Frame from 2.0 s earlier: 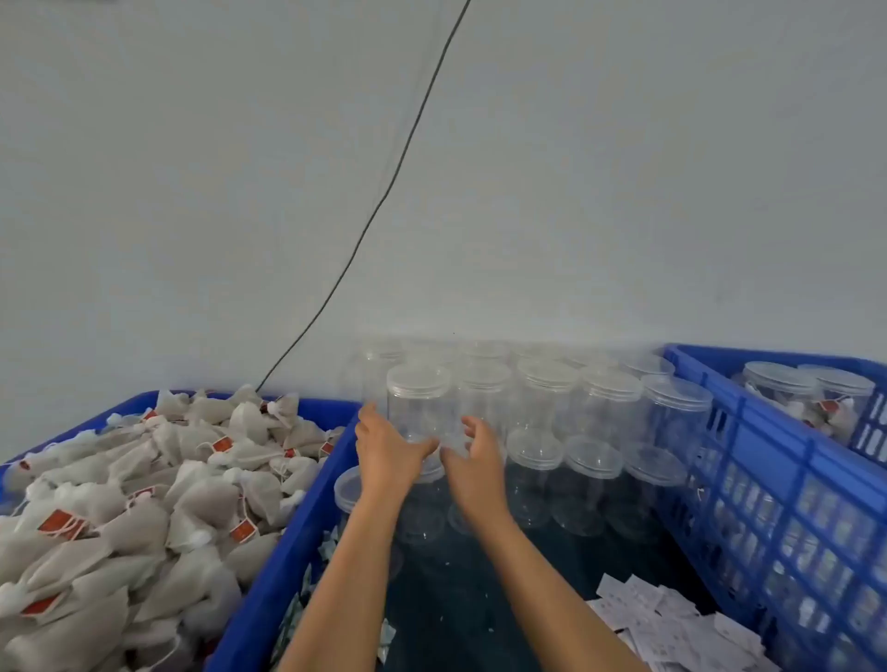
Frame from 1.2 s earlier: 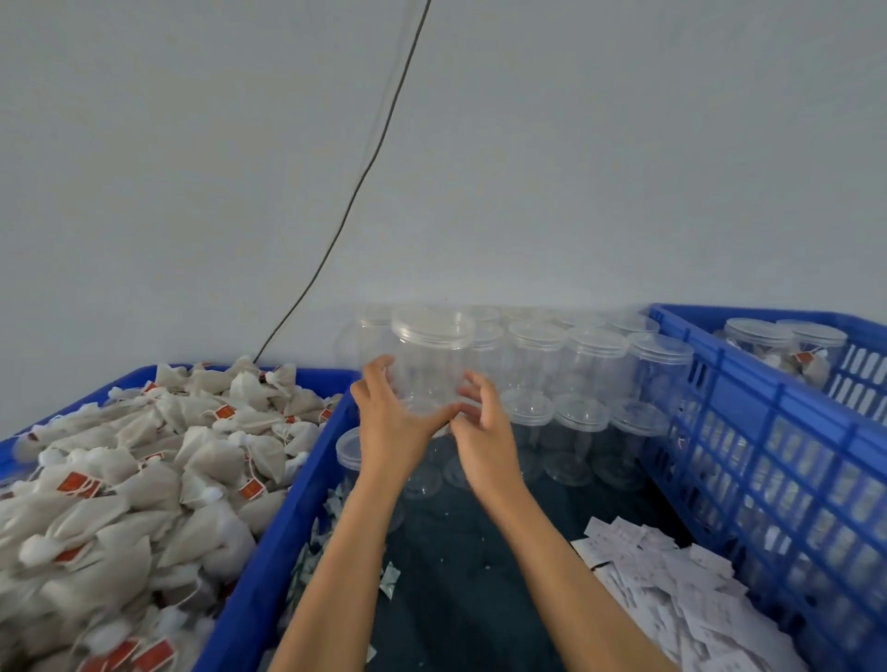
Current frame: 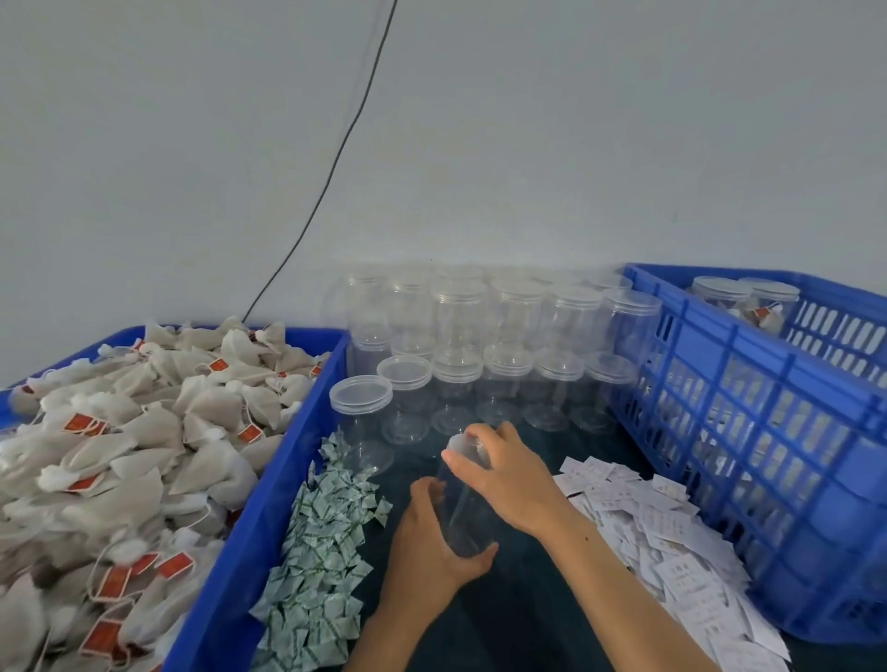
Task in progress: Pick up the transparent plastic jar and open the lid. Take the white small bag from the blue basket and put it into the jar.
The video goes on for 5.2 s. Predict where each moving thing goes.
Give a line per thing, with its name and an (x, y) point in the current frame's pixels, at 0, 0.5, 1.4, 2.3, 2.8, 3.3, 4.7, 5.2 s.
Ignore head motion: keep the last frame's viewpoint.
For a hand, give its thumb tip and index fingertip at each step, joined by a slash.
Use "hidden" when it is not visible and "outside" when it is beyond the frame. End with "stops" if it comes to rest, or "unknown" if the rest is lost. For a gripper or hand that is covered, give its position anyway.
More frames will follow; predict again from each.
transparent plastic jar: (466, 502) (455, 517) (452, 504) (436, 506) (441, 500) (435, 500) (442, 511) (441, 508)
clear round jar lid: (471, 450) (457, 466) (475, 466) (464, 464) (491, 434) (499, 498) stops
left hand: (503, 550)/(451, 485) (485, 561)/(450, 488) (477, 552)/(430, 461) (462, 559)/(421, 462) (464, 560)/(429, 477) (463, 545)/(413, 481) (349, 422)/(345, 414) (243, 438)/(213, 376)
right hand: (444, 449)/(459, 432) (427, 480)/(429, 444) (440, 458)/(462, 416) (457, 503)/(437, 424) (484, 484)/(464, 400) (471, 528)/(509, 484) (409, 542)/(458, 458) unknown

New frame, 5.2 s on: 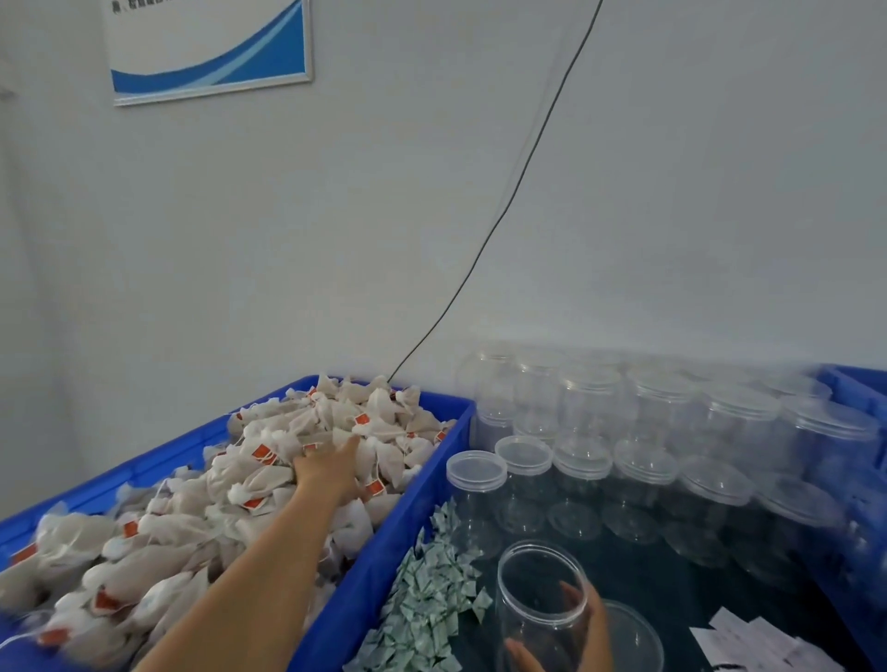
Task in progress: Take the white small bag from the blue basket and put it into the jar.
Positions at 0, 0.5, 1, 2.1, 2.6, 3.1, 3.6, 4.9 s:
bunch of small white tea bags: hidden (351, 423) (399, 388) (525, 530) (525, 548) (531, 584) (534, 608) (514, 660)
left hand: (368, 491)/(355, 429) (361, 426)/(353, 410) (412, 378)/(416, 387) (536, 500)/(529, 483) (526, 520)/(529, 523) (523, 541)/(522, 549) (541, 567)/(546, 525) (300, 409)/(274, 440)

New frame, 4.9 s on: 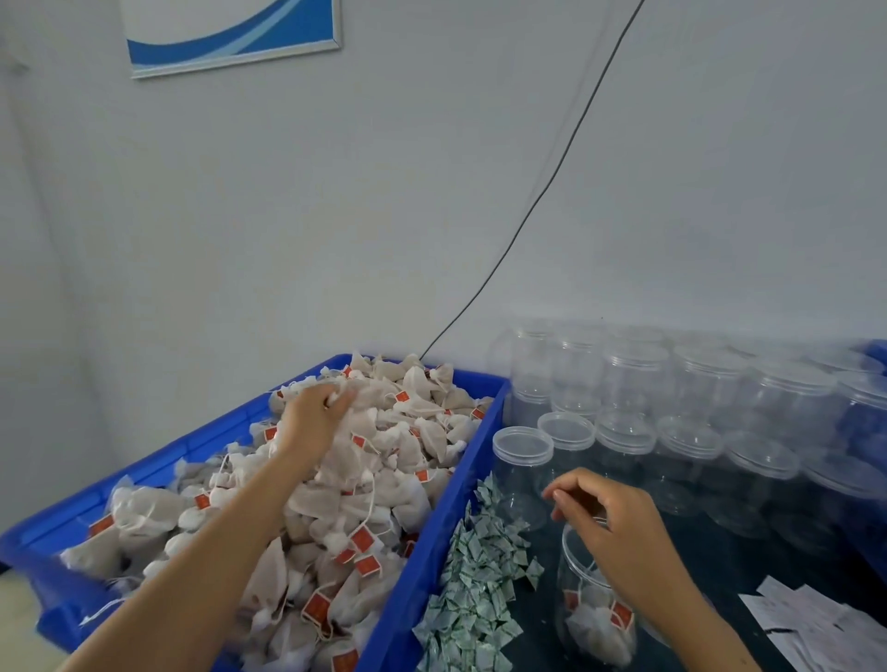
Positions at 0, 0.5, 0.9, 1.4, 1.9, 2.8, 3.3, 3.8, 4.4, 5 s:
bunch of small white tea bags: (346, 427) (375, 432) (552, 463) (559, 513) (569, 524) (534, 469) (621, 484) (604, 562) (595, 584) (595, 574)
left hand: (354, 386)/(333, 416) (408, 378)/(373, 401) (567, 411)/(560, 437) (583, 452)/(561, 485) (577, 451)/(569, 490) (508, 442)/(564, 456) (425, 449)/(418, 420) (385, 455)/(381, 418) (529, 563)/(527, 552) (541, 539)/(536, 549)
right hand: (552, 499)/(541, 505) (417, 383)/(427, 355) (598, 425)/(599, 425) (611, 502)/(622, 504) (604, 510)/(616, 527) (543, 447)/(543, 453) (614, 464)/(626, 480) (593, 529)/(596, 532) (605, 542)/(563, 551) (791, 612)/(745, 585)

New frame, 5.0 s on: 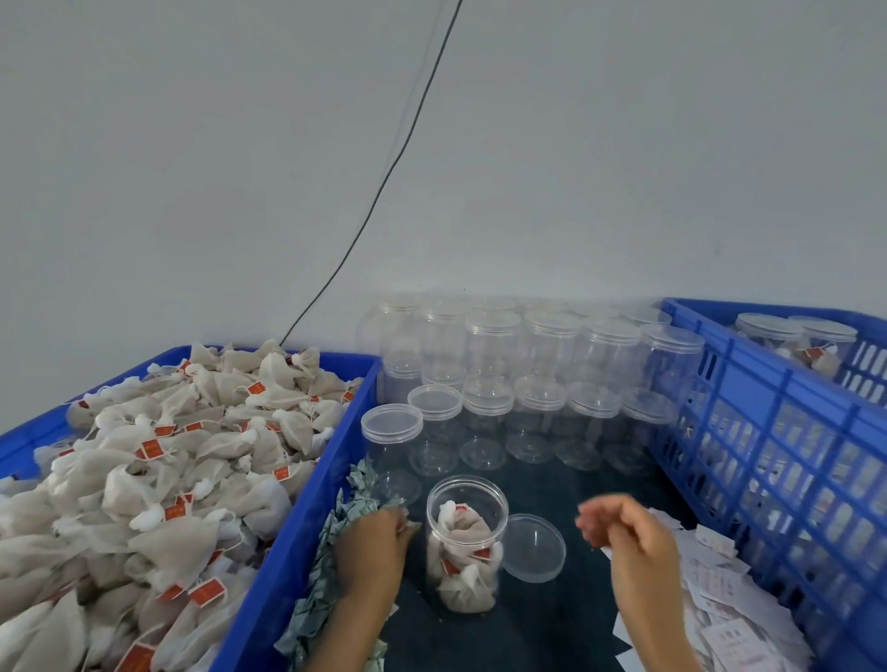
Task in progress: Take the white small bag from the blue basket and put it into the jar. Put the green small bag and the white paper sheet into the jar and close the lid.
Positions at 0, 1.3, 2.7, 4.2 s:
clear round jar lid: (531, 547) (531, 547) (531, 547) (540, 508)
small green sachet: (409, 527) (461, 510) hidden (462, 499)
white paper sheet: (617, 546) (599, 526) (470, 515) (454, 540)
left hand: (413, 512)/(409, 524) (499, 593)/(442, 505) (506, 605)/(447, 513) (487, 600)/(428, 502)
right hand: (613, 527)/(580, 514) (598, 514)/(599, 502) (464, 511)/(477, 508) (520, 551)/(524, 423)

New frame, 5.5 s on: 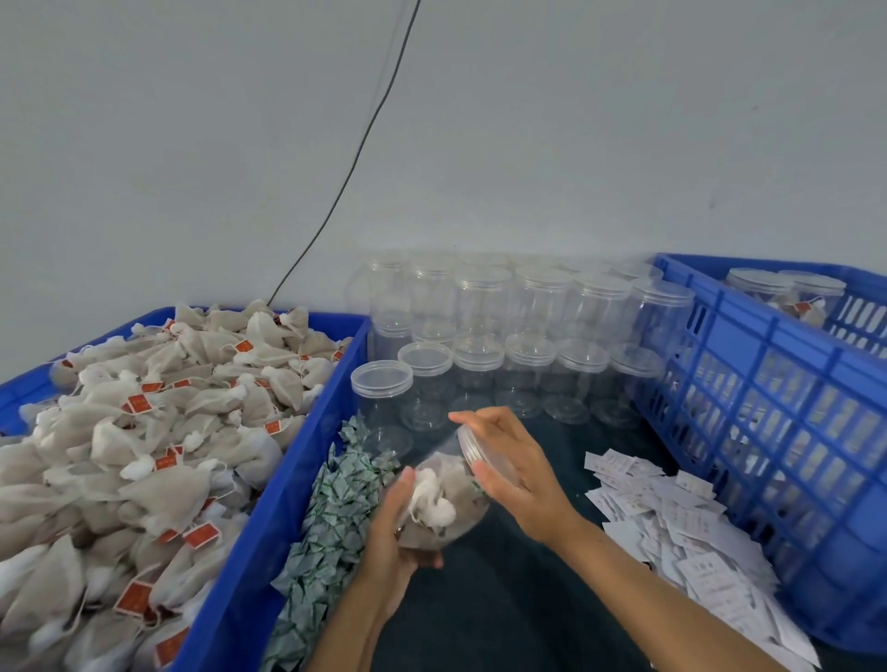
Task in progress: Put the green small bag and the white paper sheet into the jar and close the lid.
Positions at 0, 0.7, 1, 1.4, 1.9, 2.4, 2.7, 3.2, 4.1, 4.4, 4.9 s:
transparent plastic jar: (446, 495) (443, 479) (455, 487) (454, 483) (452, 482) (446, 473) (437, 469) (453, 467) (699, 302) (781, 243) (770, 263)
clear round jar lid: (488, 459) (497, 445) (499, 458) (508, 466) (507, 464) (476, 430) (478, 424) (484, 416) (720, 240) (814, 187) (788, 222)
bunch of small white tea bags: (430, 513) (425, 492) (438, 506) (434, 493) (432, 492) (434, 495) (428, 494) (442, 489) (687, 332) (769, 267) (757, 285)
bunch of small white tea bags: (446, 490) (449, 476) (454, 482) (456, 483) (456, 482) (444, 466) (440, 465) (452, 463) (693, 305) (779, 243) (758, 265)
small green sachet: hidden (482, 476) (491, 496) (490, 483) (489, 479) (476, 477) (477, 466) (481, 468) hidden hidden hidden
left hand: (428, 476)/(445, 483) (445, 477)/(433, 456) (421, 475)/(467, 505) (445, 489)/(428, 460) (444, 494)/(421, 456) (415, 466)/(455, 469) (414, 471)/(446, 464) (420, 471)/(458, 466) (710, 334)/(654, 285) (782, 260)/(723, 222) (715, 280)/(728, 260)
right hand: (469, 451)/(450, 413) (476, 423)/(459, 395) (479, 439)/(464, 402) (491, 419)/(474, 428) (488, 421)/(474, 404) (473, 428)/(462, 396) (471, 413)/(453, 400) (457, 426)/(471, 387) (673, 257)/(713, 242) (767, 196)/(828, 198) (741, 227)/(821, 222)

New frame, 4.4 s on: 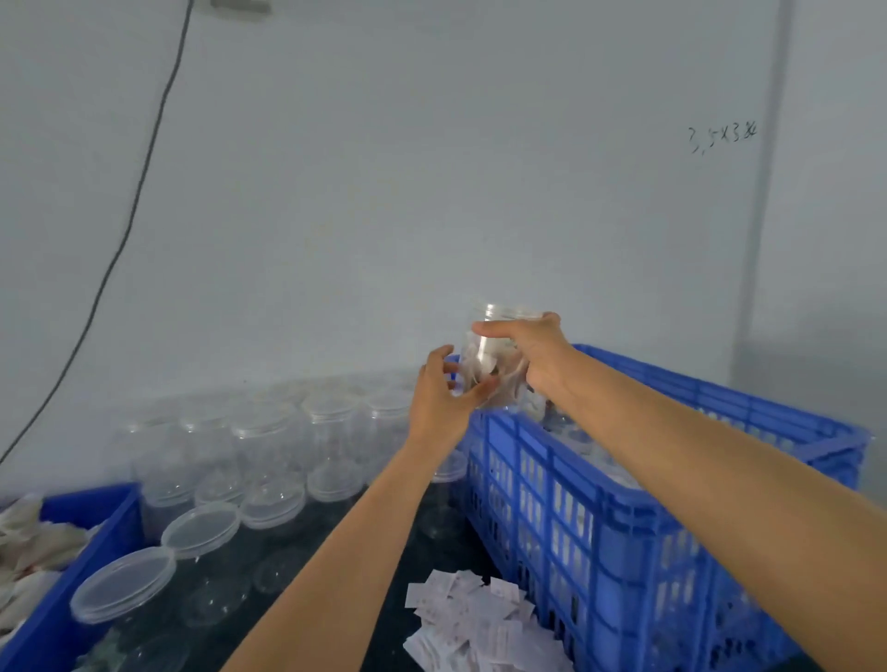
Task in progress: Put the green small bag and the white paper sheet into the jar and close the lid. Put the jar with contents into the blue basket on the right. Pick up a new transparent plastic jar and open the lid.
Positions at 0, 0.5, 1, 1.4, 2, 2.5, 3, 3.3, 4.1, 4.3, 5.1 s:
transparent plastic jar: (495, 359) (517, 361) (485, 386) stops
clear round jar lid: (504, 313) (521, 327) (483, 371) stops
bunch of small white tea bags: (492, 380) (514, 381) hidden hidden hidden hidden hidden hidden hidden hidden hidden
transparent plastic jar: (139, 630) (139, 630) (139, 630) (139, 630) (139, 630) (139, 630) (136, 625) (159, 594) outside outside outside
clear round jar lid: (123, 583) (123, 583) (123, 583) (123, 583) (123, 583) (123, 583) (166, 571) (208, 533) (331, 598) (319, 599) (312, 620)
left hand: (496, 375)/(455, 344) (481, 383)/(488, 362) (479, 377)/(480, 380) (479, 382)/(478, 385) (317, 487)/(334, 482) (121, 630)/(61, 594) (155, 633)/(82, 577) (173, 617)/(76, 561) outside/(235, 652) outside/(236, 656) outside/(219, 664)
right hand: (469, 326)/(519, 319) (487, 336)/(543, 324) (496, 380)/(507, 379) (491, 383)/(497, 395) (376, 427)/(366, 406) (230, 600)/(227, 568) (162, 642)/(155, 590) (161, 622)/(187, 548) (231, 641)/(293, 573) (214, 651)/(256, 598) outside/(225, 588)

